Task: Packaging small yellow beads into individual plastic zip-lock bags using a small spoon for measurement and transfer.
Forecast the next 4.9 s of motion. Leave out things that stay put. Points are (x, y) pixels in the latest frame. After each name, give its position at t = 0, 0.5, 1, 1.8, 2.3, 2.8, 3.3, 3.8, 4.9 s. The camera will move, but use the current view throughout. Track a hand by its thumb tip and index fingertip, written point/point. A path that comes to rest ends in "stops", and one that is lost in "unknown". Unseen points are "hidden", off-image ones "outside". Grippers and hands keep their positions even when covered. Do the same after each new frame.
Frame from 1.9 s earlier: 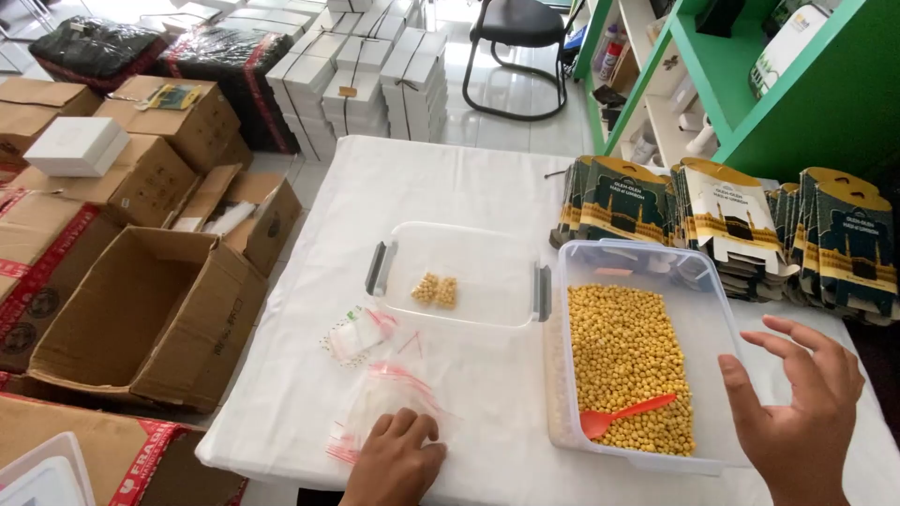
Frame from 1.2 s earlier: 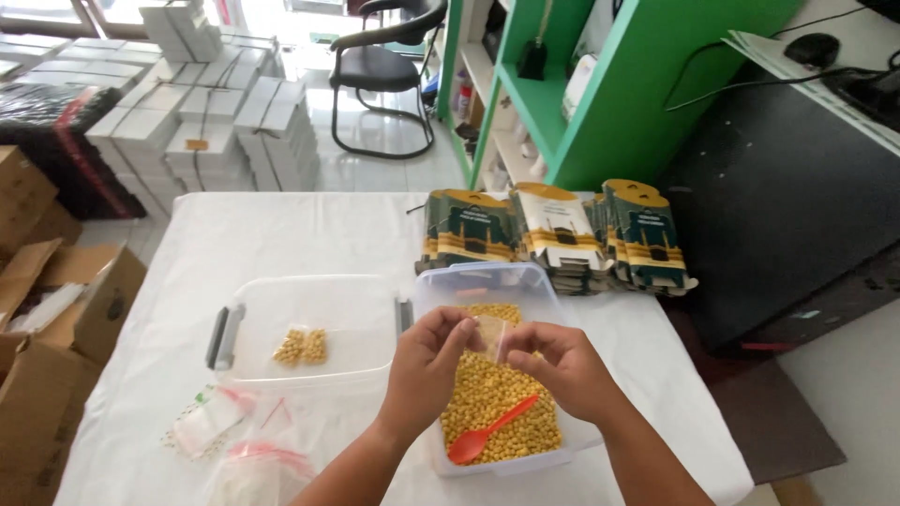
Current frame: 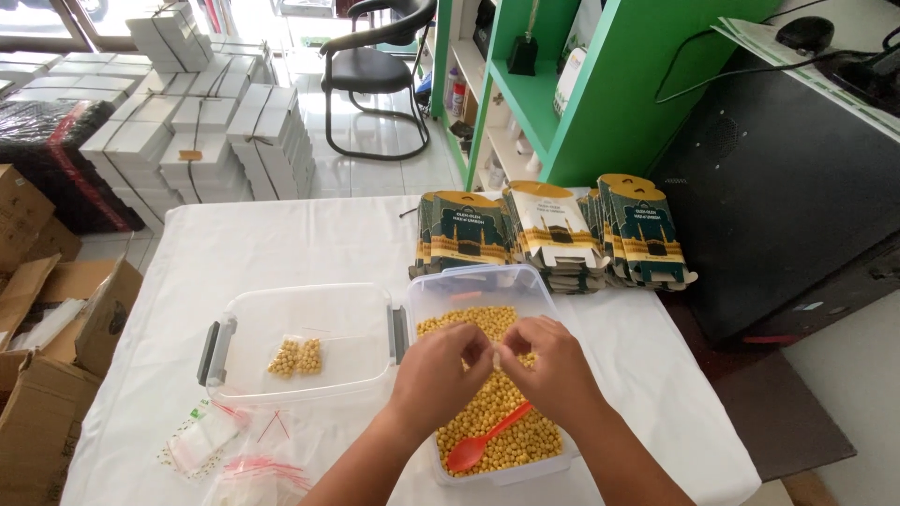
red plastic spoon: (487, 437) (487, 437) (487, 437) (486, 374) (506, 421) (545, 372) (552, 313) (549, 327) (544, 357)
small clear zip-lock bag: (495, 357) (493, 357) (488, 361) (481, 324) (482, 331) (483, 335) (487, 344) stops
left hand: (488, 352)/(481, 365) (513, 382)/(501, 328) (504, 364)/(504, 342) (498, 328)/(492, 311) (495, 336)/(495, 312) (498, 338)/(495, 315) (507, 353)/(496, 322) (505, 339)/(491, 319) (501, 346)/(493, 321)
right hand: (499, 349)/(509, 359) (492, 345)/(515, 364) (502, 348)/(507, 358) (489, 370)/(485, 379) (515, 417)/(523, 425) (561, 371)/(570, 383) (576, 310)/(589, 322) (561, 317)/(573, 332) (557, 356)/(566, 367)

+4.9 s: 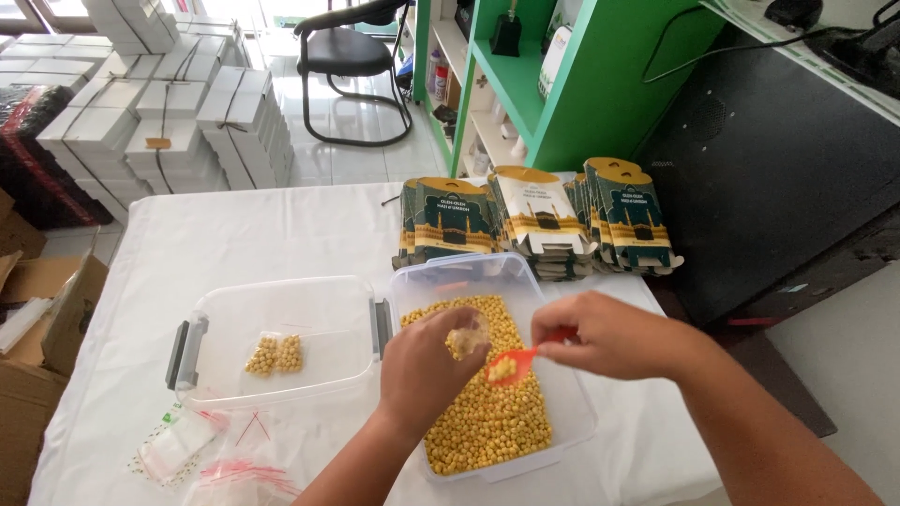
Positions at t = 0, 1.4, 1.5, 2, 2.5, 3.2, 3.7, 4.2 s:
red plastic spoon: (529, 354) (476, 424) (485, 410) (534, 327) (511, 311) (494, 426) (517, 377) (518, 311)
left hand: (485, 343)/(476, 317) (481, 338)/(470, 317) (481, 339)/(470, 317) (488, 348)/(476, 319) (480, 346)/(476, 335) (472, 334)/(476, 319) (481, 343)/(473, 315) (484, 351)/(478, 324)
right hand: (542, 353)/(552, 363) (492, 420)/(503, 428) (500, 404)/(510, 416) (551, 320)/(546, 328) (530, 306)/(536, 319) (509, 413)/(521, 421) (530, 375)/(539, 385) (535, 304)/(553, 315)

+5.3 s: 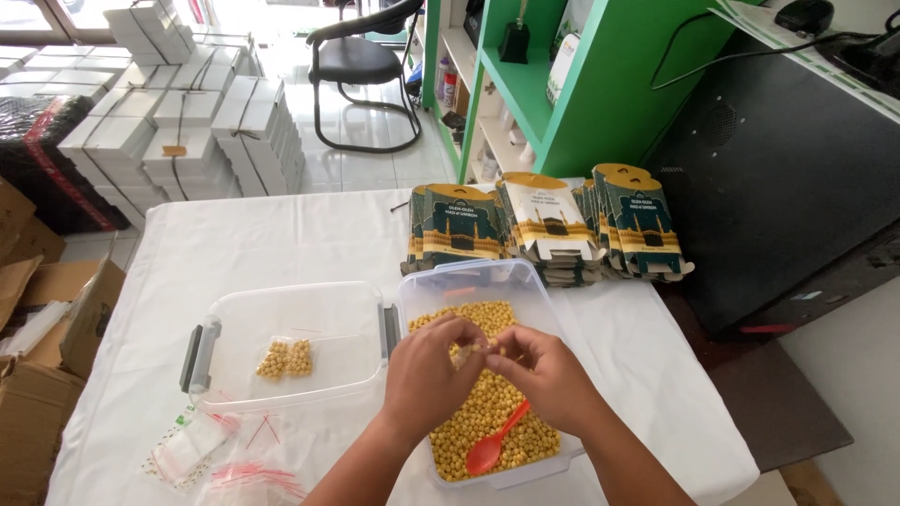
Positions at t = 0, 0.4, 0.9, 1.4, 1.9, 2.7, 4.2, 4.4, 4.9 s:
small clear zip-lock bag: (478, 356) (481, 361) (486, 369) (485, 360) (484, 353) (487, 349) (452, 333) (324, 310) (297, 345)
left hand: (480, 347)/(482, 350) (484, 343)/(483, 356) (485, 345)/(483, 357) (489, 339)/(486, 343) (483, 341)/(479, 346) (478, 332)/(476, 345) (437, 313)/(438, 321) (313, 284)/(317, 279) (276, 379)/(286, 381)
right hand: (484, 356)/(487, 365) (483, 354)/(487, 360) (497, 342)/(504, 365) (494, 341)/(493, 350) (491, 340)/(494, 353) (502, 339)/(505, 346) (493, 347)/(499, 328) (492, 352)/(493, 345) (494, 360)/(496, 351)

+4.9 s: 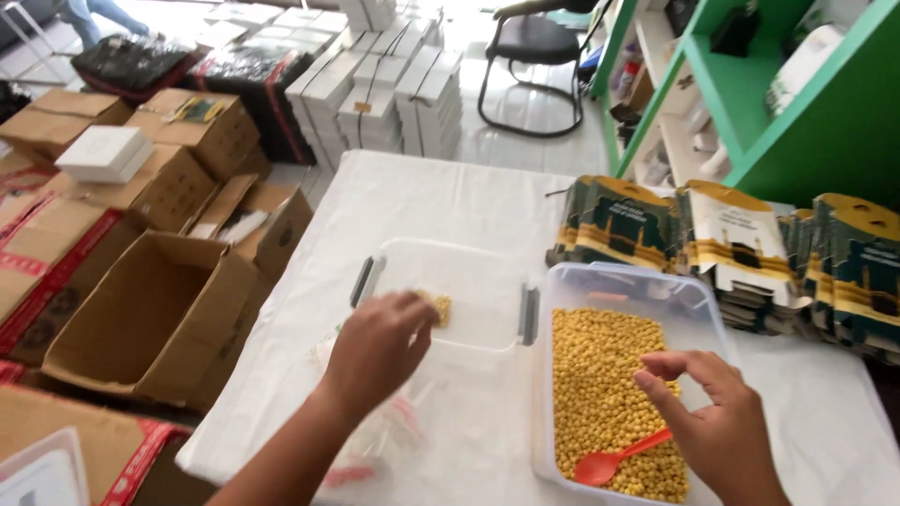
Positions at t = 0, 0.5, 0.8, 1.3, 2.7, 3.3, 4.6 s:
small clear zip-lock bag: (443, 298) (415, 320) stops
small clear zip-lock bag: hidden hidden (373, 463) (641, 355) (652, 370) stops
left hand: (425, 321)/(432, 326) (385, 473)/(380, 484) (395, 450)/(393, 452) (627, 334)/(611, 357) (654, 367)/(642, 373) (676, 396)/(677, 358) (665, 385)/(680, 353)
right hand: (641, 378)/(643, 369) (644, 377)/(646, 368) (647, 372)/(650, 363) (650, 363)/(637, 375) (658, 366)/(658, 372) (666, 365)/(677, 388) (669, 368)/(665, 366)

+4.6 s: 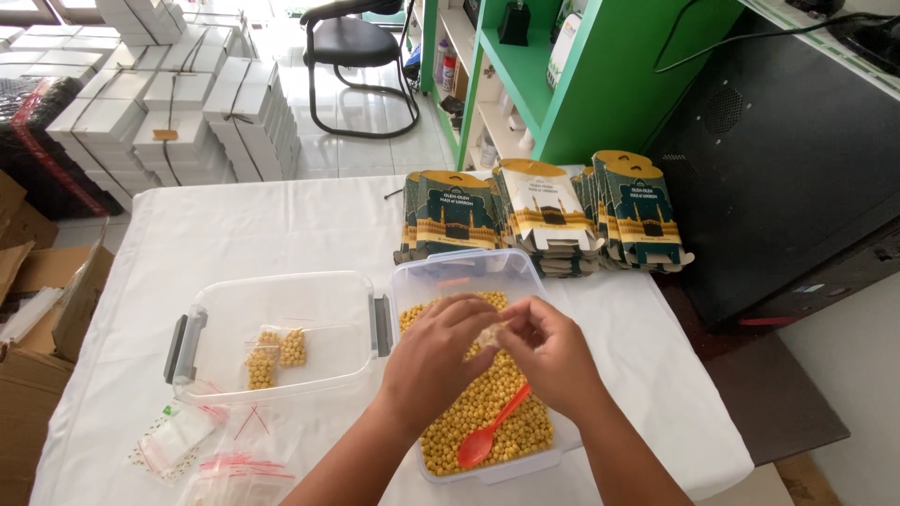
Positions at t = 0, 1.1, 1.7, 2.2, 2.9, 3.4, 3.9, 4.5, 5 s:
red plastic spoon: (494, 426) (463, 411) (494, 396) (551, 310) (481, 374) (481, 390) (547, 304) (521, 369) (485, 403)
small clear zip-lock bag: (489, 336) (475, 314) (474, 317) (481, 336) (470, 315) (470, 312) (476, 329) stops
left hand: (499, 347)/(505, 315) (485, 318)/(483, 305) (491, 327)/(484, 299) (498, 341)/(494, 312) (490, 321)/(479, 295) (489, 319)/(477, 294) (494, 334)/(488, 307) (489, 328)/(479, 305) (489, 331)/(478, 304)
right hand: (499, 331)/(498, 330) (489, 396)/(502, 409) (515, 385)/(508, 388) (574, 303)/(570, 312) (504, 368)/(497, 373) (495, 383)/(493, 383) (571, 302)/(565, 310) (535, 367)/(535, 367) (501, 395)/(503, 398)

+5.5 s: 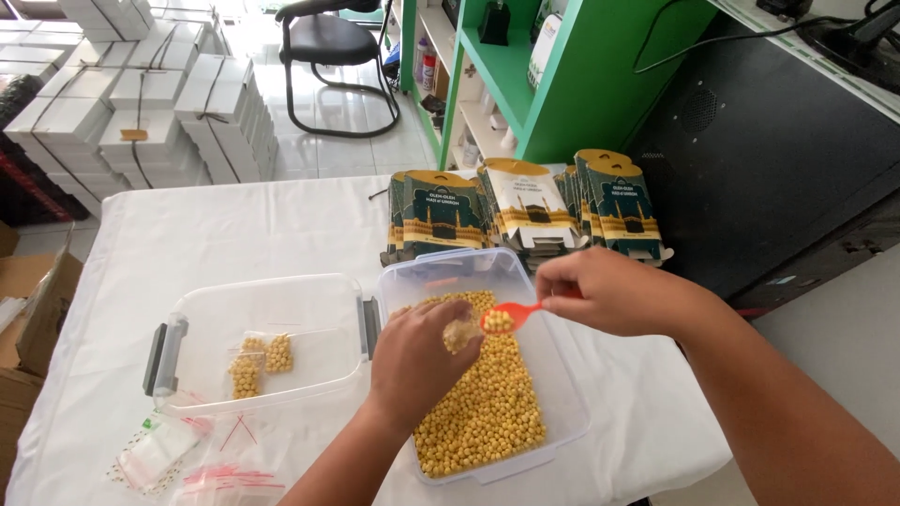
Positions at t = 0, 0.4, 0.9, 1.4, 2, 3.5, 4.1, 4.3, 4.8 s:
red plastic spoon: (527, 309) (519, 289) (457, 391) (488, 385) (507, 289) (454, 408) stops
small clear zip-lock bag: (460, 333) (460, 331) (454, 318) (454, 321) (457, 324) (466, 325) (459, 332) (459, 333) (285, 314)
left hand: (480, 336)/(470, 308) (475, 337)/(467, 308) (468, 324)/(460, 300) (473, 329)/(461, 303) (474, 331)/(460, 305) (456, 311)/(459, 306) (460, 321)/(459, 320) (455, 315)/(455, 315) (280, 284)/(289, 286)
right hand: (548, 305)/(546, 312) (539, 289)/(543, 298) (471, 389)/(477, 389) (504, 375)/(499, 380) (523, 286)/(527, 290) (474, 310)/(476, 316) (464, 317)/(466, 324) (462, 315)/(471, 321) (449, 339)/(465, 355)

